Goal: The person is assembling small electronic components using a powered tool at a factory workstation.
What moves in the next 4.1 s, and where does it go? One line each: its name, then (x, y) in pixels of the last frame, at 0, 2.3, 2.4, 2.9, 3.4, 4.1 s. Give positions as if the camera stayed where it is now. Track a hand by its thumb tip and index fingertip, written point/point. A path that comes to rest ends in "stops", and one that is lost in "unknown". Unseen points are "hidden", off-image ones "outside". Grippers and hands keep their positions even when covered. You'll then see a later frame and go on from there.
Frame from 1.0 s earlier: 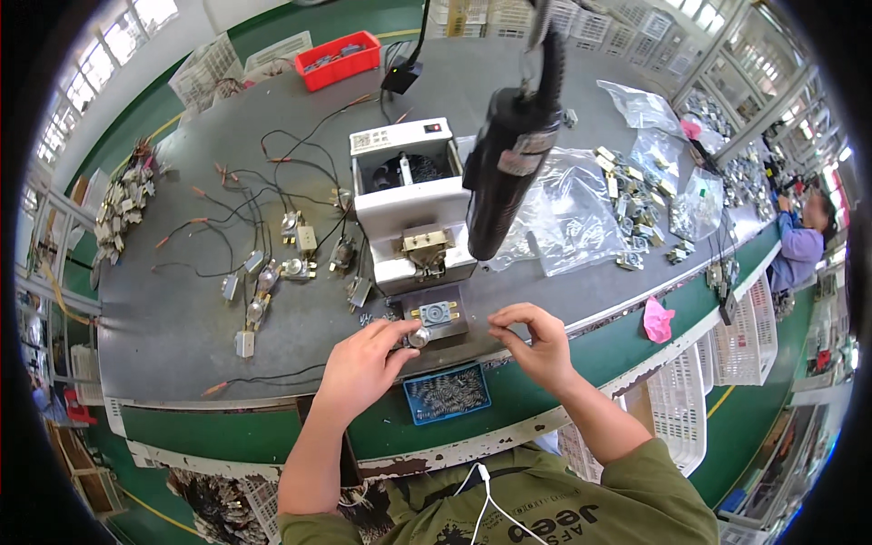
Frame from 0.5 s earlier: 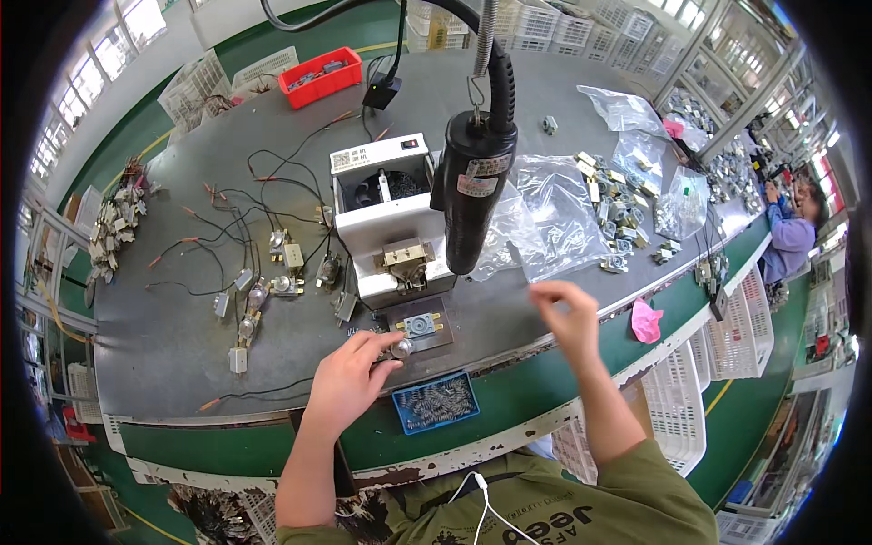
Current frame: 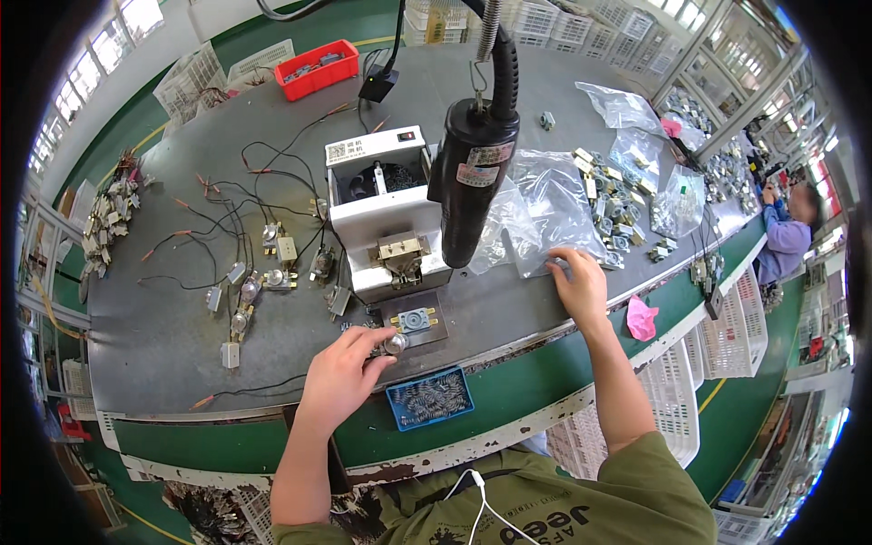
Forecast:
right hand: (551, 265)/(554, 254) (563, 256)/(567, 250) (565, 254)/(569, 247) (482, 371)/(476, 361) (456, 395)/(453, 389) (423, 315)/(424, 308)

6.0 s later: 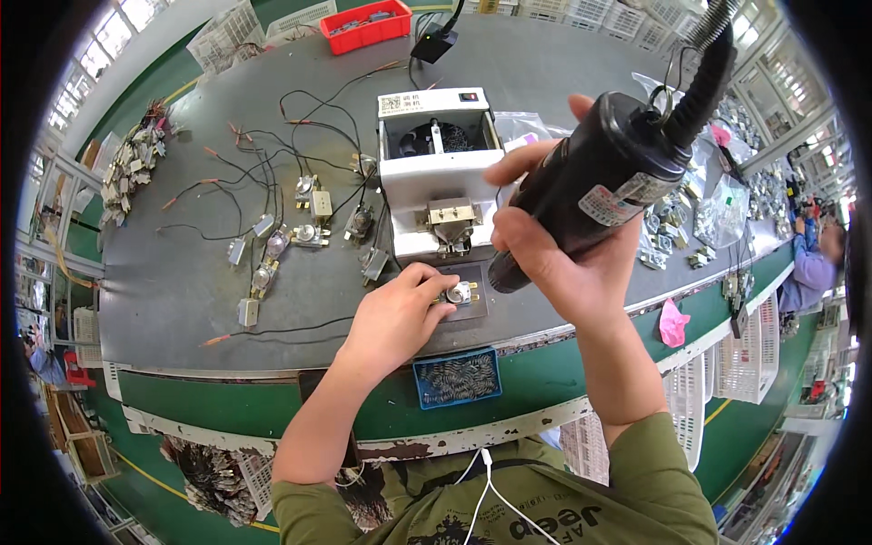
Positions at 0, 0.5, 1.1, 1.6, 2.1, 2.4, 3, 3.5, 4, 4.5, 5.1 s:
black electric screwdriver: (589, 188) (540, 208) (547, 247) (532, 247) (528, 253) (520, 257) (498, 225) (478, 233) (488, 248) (497, 247) (549, 178)
right hand: (499, 223)/(575, 86) (626, 233)/(545, 90) (482, 248)/(599, 133) (473, 243)/(582, 141) (471, 259)/(572, 134) (476, 270)/(568, 129) (426, 251)/(491, 120) (409, 264)/(460, 130) (418, 269)/(476, 142) (429, 263)/(541, 113) (490, 166)/(602, 80)

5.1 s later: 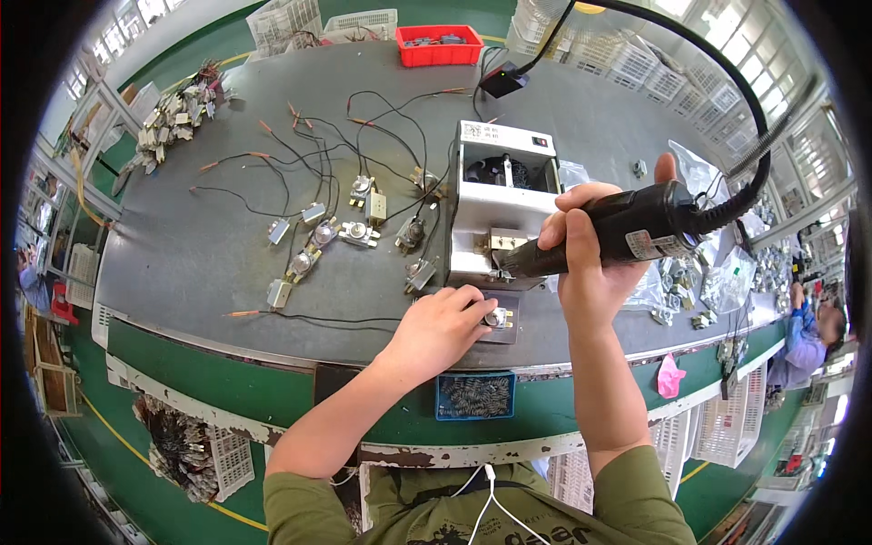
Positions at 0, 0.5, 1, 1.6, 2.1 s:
black electric screwdriver: (610, 229) (607, 224) (598, 205) (613, 269) (596, 271)
right hand: (570, 210)/(663, 157) (565, 198)/(660, 159) (546, 208)/(608, 124) (561, 257)/(647, 188) (541, 267)/(622, 191)

